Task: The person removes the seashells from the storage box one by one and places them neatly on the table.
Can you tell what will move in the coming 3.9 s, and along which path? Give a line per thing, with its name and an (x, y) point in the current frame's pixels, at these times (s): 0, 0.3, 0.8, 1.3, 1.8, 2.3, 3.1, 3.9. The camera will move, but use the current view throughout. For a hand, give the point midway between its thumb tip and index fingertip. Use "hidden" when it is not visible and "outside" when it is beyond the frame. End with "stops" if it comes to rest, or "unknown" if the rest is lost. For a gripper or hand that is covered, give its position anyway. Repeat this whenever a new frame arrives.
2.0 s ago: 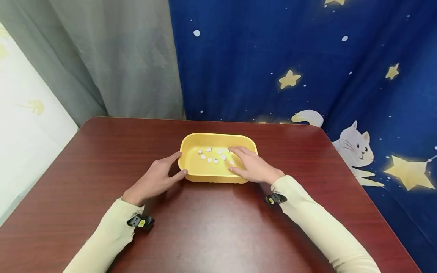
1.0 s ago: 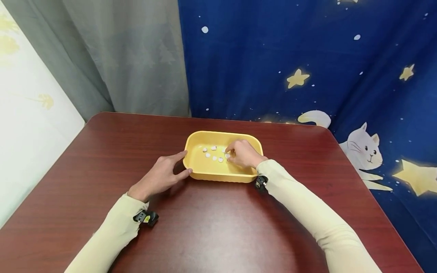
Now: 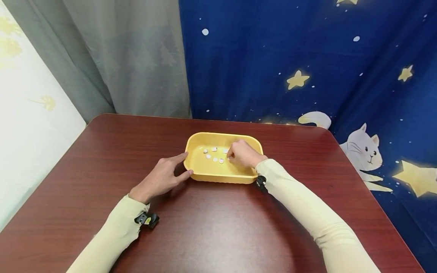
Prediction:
small white seashell: (229, 158) (227, 156) (222, 161) (213, 181) (203, 193) (200, 194) stops
right hand: (224, 158) (223, 156) (220, 161) (208, 182) (197, 195) (195, 197) (195, 196) (209, 174)

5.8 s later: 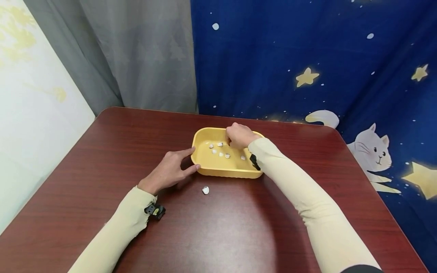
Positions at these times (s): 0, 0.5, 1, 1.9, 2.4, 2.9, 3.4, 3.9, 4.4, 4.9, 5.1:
small white seashell: (229, 144) (229, 146) (229, 162) (217, 188) stops
right hand: (227, 144) (223, 145) (223, 161) (213, 187) (211, 189) (210, 186) (219, 178) (231, 154) (235, 139) (237, 142) (239, 140)

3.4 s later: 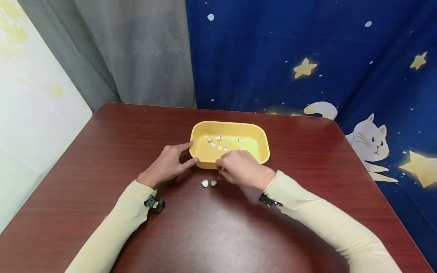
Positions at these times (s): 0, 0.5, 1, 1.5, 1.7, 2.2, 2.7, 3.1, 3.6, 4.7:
small white seashell: (240, 140) (240, 140) (240, 140) (240, 140) (240, 140) (240, 140) hidden hidden hidden (233, 161)
right hand: (217, 172) (230, 148) (233, 133) (235, 136) (237, 135) (233, 133) (237, 134) (237, 135) (239, 134) (230, 163)

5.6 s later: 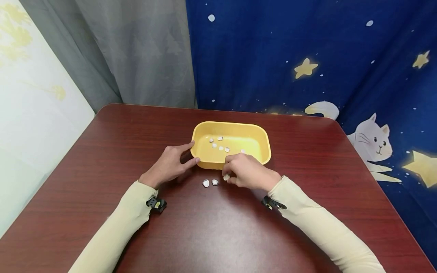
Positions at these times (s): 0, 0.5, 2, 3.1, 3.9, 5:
right hand: (221, 179) (222, 186) (221, 187) (218, 151) (216, 139) (219, 139)

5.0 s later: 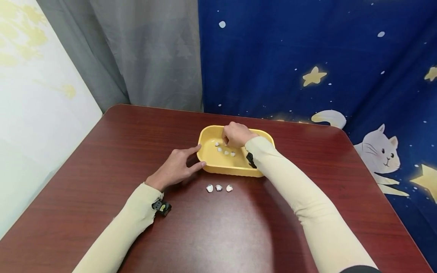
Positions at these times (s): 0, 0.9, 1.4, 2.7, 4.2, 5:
small white seashell: (226, 143) (232, 141) (238, 149) (241, 188) stops
right hand: (225, 143) (228, 143) (232, 151) (239, 190) (237, 185) (232, 159)

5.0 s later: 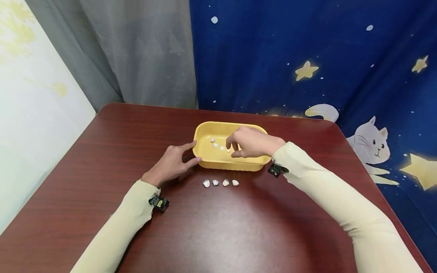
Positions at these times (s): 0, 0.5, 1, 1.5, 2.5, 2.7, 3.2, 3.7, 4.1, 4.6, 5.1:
small white seashell: (212, 140) (212, 140) (212, 140) (212, 139) (213, 137) (215, 136) (219, 138) (226, 141) (233, 148) (240, 164) (244, 180)
right hand: (226, 154) (215, 140) (210, 141) (209, 140) (210, 138) (211, 137) (213, 140) (221, 143) (228, 149) (236, 167) (240, 183)

